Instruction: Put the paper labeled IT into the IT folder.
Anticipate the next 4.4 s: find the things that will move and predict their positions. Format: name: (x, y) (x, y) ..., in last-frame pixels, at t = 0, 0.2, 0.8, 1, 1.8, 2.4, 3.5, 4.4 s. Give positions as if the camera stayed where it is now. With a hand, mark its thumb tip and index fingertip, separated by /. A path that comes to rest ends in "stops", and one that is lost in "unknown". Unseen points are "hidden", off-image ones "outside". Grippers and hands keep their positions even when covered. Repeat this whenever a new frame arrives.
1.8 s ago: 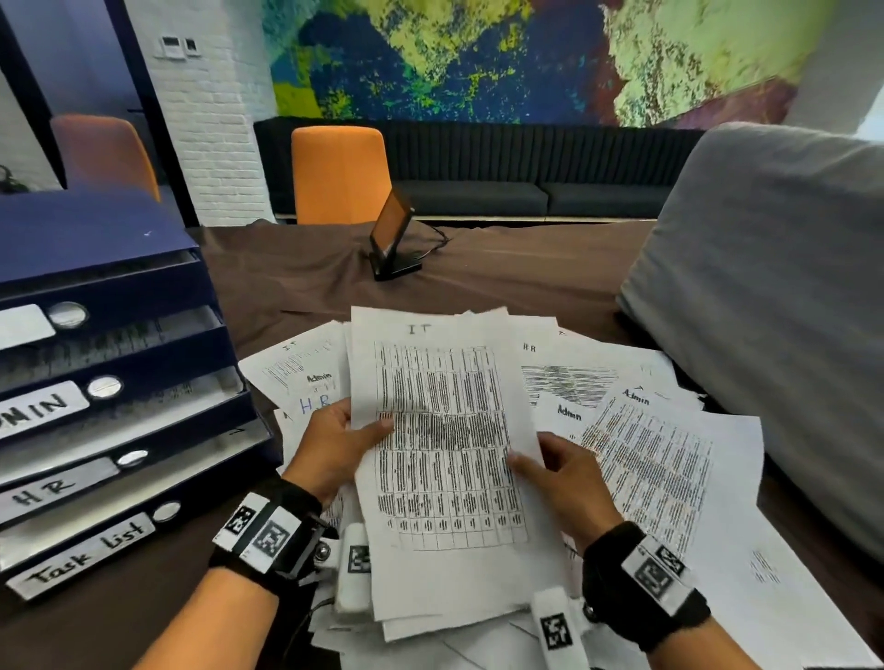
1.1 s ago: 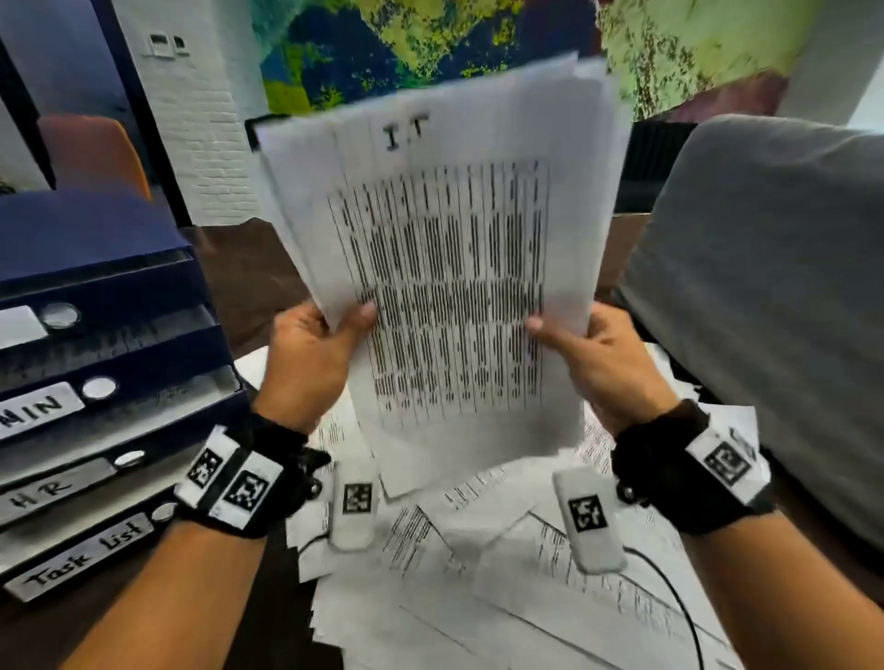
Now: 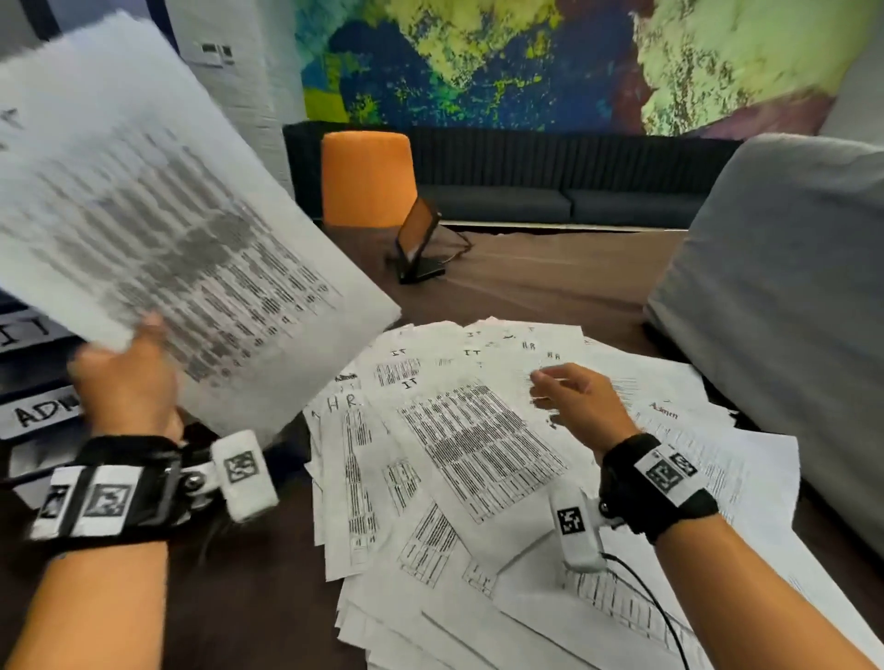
stack of printed sheets labeled IT: (173, 242) (144, 255) (263, 300) (302, 314) (283, 314) (442, 402) (475, 305) (385, 373)
printed sheet labeled IT: (479, 449) (479, 449) (481, 443) (490, 440) (558, 289) (459, 397) (479, 311) (386, 373)
left hand: (149, 303)/(148, 324) (109, 311)/(118, 331) (249, 342)/(250, 340) (269, 351)/(270, 342) (254, 358)/(275, 367) (375, 400)/(399, 393) (395, 322)/(386, 303) (300, 353)/(264, 315)
right hand: (532, 372)/(533, 377) (527, 394)/(534, 398) (519, 473)/(571, 427) (535, 431)/(539, 430) (618, 352)/(612, 339) (518, 410)/(512, 408) (518, 340)/(513, 319) (495, 404)/(496, 389)

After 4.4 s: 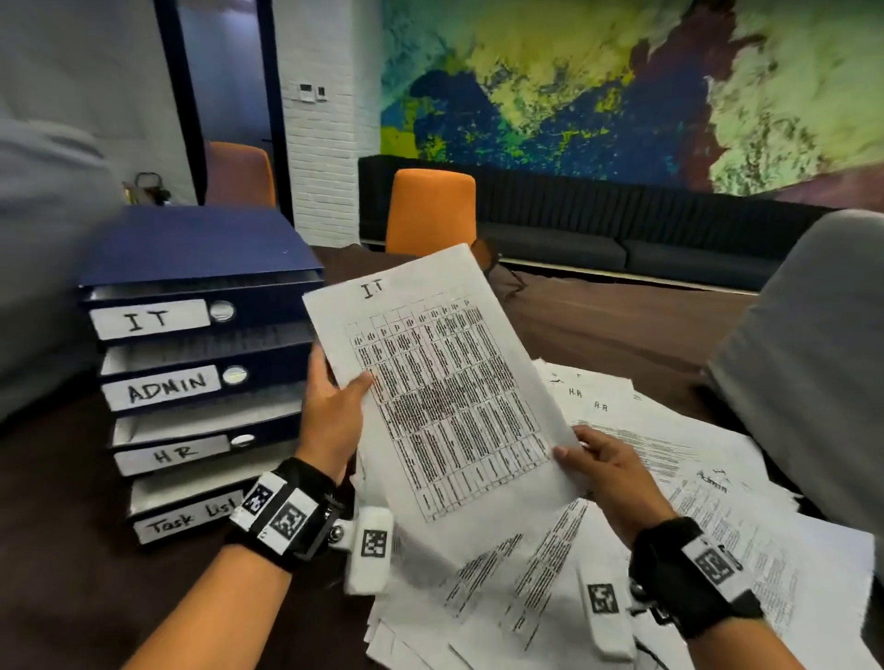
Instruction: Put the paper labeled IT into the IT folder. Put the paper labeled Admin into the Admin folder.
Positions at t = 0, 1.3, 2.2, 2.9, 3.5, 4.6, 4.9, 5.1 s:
stack of printed sheets labeled IT: (442, 401) (297, 357) (282, 295) hidden hidden hidden hidden hidden
printed sheet labeled IT: (445, 401) (297, 357) hidden hidden hidden hidden hidden hidden
printed sheets labeled Admin: (739, 546) (739, 546) (739, 546) (739, 546) (739, 546) (758, 548) (728, 534) (733, 574)
left hand: (368, 371)/(341, 332) (114, 298)/(161, 304) (111, 247)/(163, 263) (148, 279)/(151, 265) (397, 312)/(399, 304) (666, 531)/(645, 530) (654, 519)/(628, 517) (626, 486)/(613, 510)
right hand: (544, 447)/(546, 432) (434, 334)/(416, 329) (414, 247)/(390, 267) (252, 297)/(272, 278) (411, 344)/(421, 349) (724, 567)/(747, 579) (763, 562)/(805, 589) (773, 621)/(779, 616)

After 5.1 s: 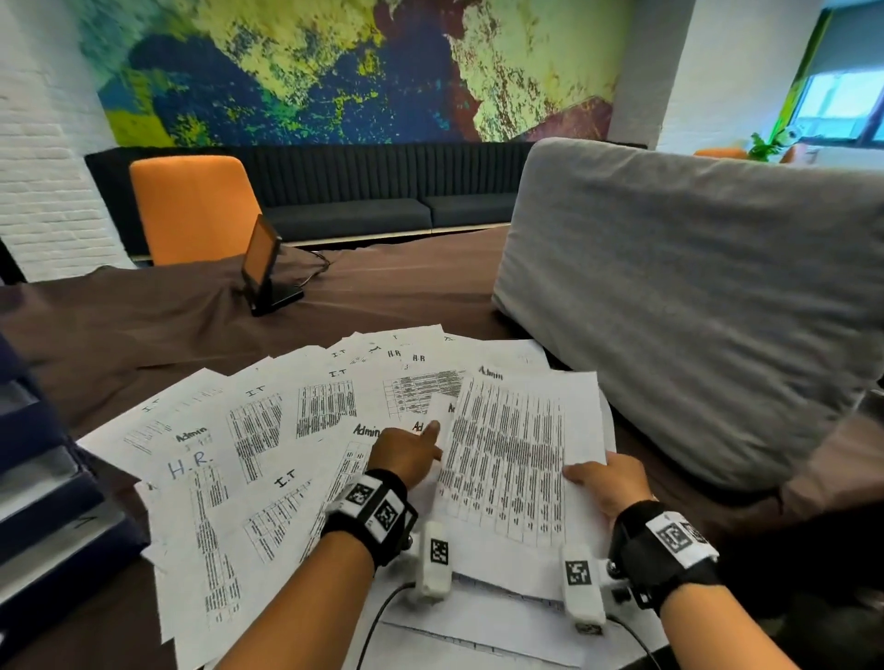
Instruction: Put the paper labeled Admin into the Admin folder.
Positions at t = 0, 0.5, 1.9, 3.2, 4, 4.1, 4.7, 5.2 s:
printed sheets labeled Admin: (508, 463) (508, 469) (493, 460) (439, 448) (249, 471) (257, 515) (222, 503) (237, 488)
single printed sheet labeled Admin: (336, 490) (336, 490) (336, 490) (336, 490) (336, 490) (336, 490) (355, 544) (390, 462)
left hand: (438, 423)/(436, 448) (437, 435)/(430, 455) (399, 417)/(410, 422) (398, 433)/(388, 441) (232, 479)/(233, 491) (241, 523)/(235, 542) (229, 507)/(221, 516) (208, 504)/(227, 507)
right hand: (564, 476)/(568, 470) (560, 481)/(560, 485) (547, 463)/(544, 455) (509, 443)/(501, 433) (426, 456)/(461, 440) (424, 475)/(467, 434) (423, 486)/(441, 479) (457, 417)/(450, 420)

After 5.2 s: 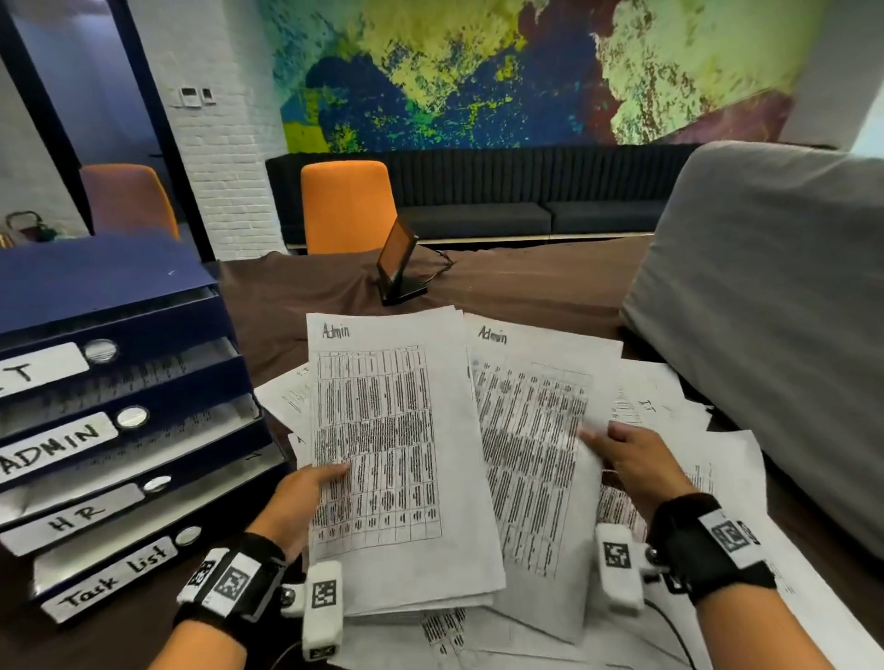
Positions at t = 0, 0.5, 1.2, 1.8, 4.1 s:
printed sheets labeled Admin: (394, 456) (425, 476) (434, 399) (453, 395) (545, 486)
left hand: (347, 464)/(359, 470) (381, 466)/(362, 432) (396, 371)/(386, 361) (428, 425)/(421, 407) (432, 415)/(432, 395)
right hand: (580, 432)/(572, 434) (514, 415)/(493, 427) (497, 379)/(491, 361) (494, 418)/(497, 405) (607, 470)/(603, 473)

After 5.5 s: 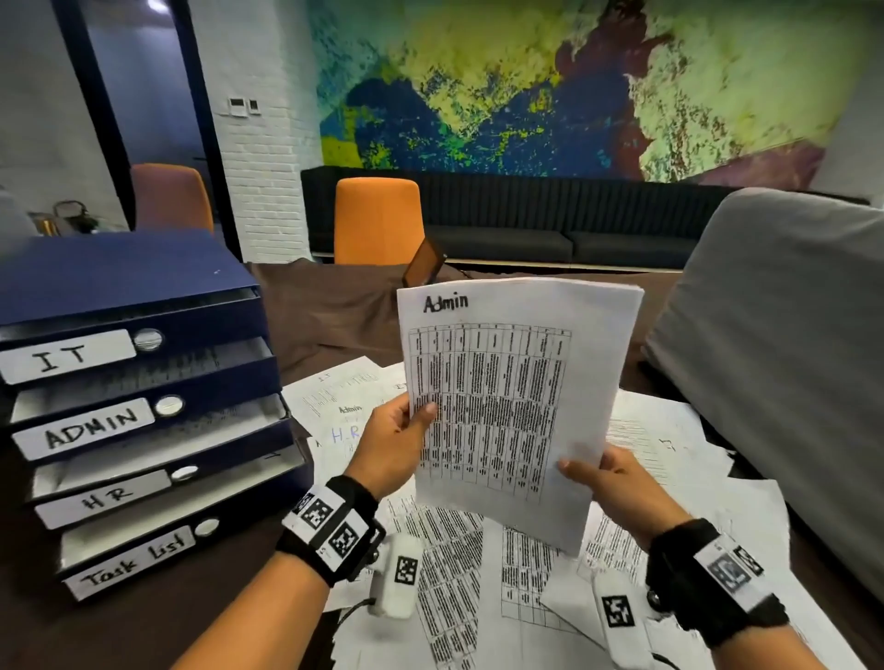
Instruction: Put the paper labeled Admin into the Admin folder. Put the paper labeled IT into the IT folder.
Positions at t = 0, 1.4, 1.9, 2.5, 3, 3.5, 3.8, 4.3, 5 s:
printed sheets labeled Admin: (504, 407) (166, 401) (141, 372) hidden hidden hidden hidden hidden hidden
printed sheet labeled IT: (649, 449) (649, 449) (649, 449) (649, 449) (649, 449) (607, 438) (594, 425) (660, 513) (614, 518)
left hand: (434, 401)/(447, 395) outside/(45, 404) (62, 413)/(72, 387) (409, 425)/(413, 419) (526, 460)/(471, 425) (513, 434)/(504, 447) (519, 438)/(508, 459) (550, 464)/(532, 454) (558, 487)/(542, 487)
right hand: (558, 460)/(547, 450) (266, 348)/(255, 357) (258, 377)/(254, 388) (442, 411)/(441, 424) (582, 453)/(579, 486) (583, 455)/(576, 479) (610, 461)/(602, 461) (749, 531)/(753, 535) (685, 545)/(668, 514)

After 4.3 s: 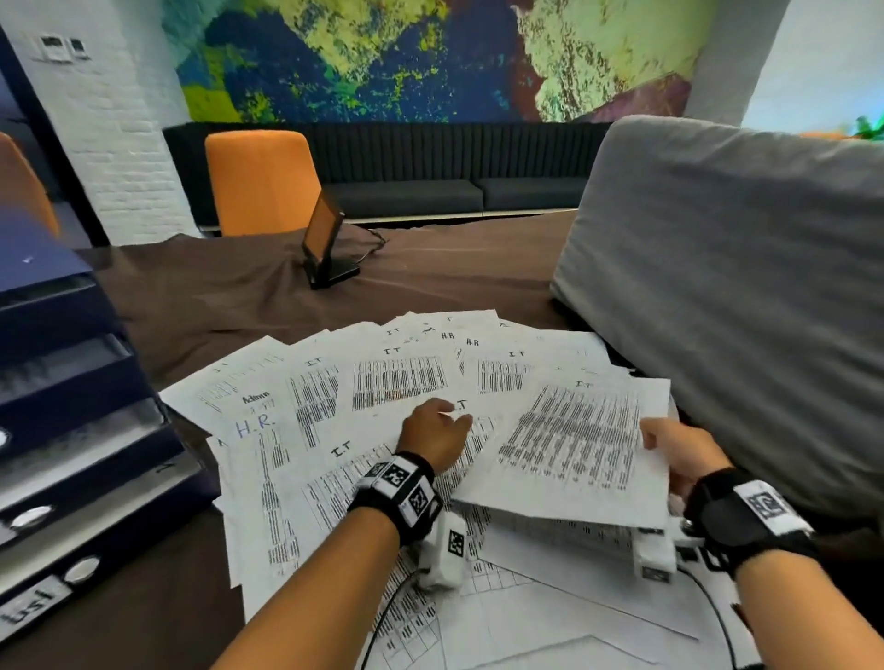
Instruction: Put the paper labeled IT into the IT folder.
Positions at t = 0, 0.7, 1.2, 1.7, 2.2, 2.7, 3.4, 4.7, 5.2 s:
printed sheet labeled IT: (573, 442) (517, 456) (407, 480) (436, 484) (437, 479) (412, 460) (409, 475) (358, 462) (368, 457)
printed sheet labeled IT: hidden hidden (586, 473) (587, 472) (578, 461) (552, 454) (556, 464) (567, 457) (567, 457)
left hand: (471, 415)/(454, 408) (480, 436)/(467, 438) (363, 475)/(367, 479) (394, 479)/(400, 483) (394, 475)/(398, 479) (369, 458)/(367, 457) (363, 465)/(364, 461) (307, 456)/(326, 435) (315, 450)/(332, 430)
right hand: (649, 440)/(652, 443) (598, 464)/(581, 440) (583, 466)/(617, 446) (616, 499)/(665, 486) (652, 450)/(651, 463) (610, 437)/(639, 462) (618, 467)/(632, 442) (468, 473)/(492, 455) (464, 489)/(489, 438)

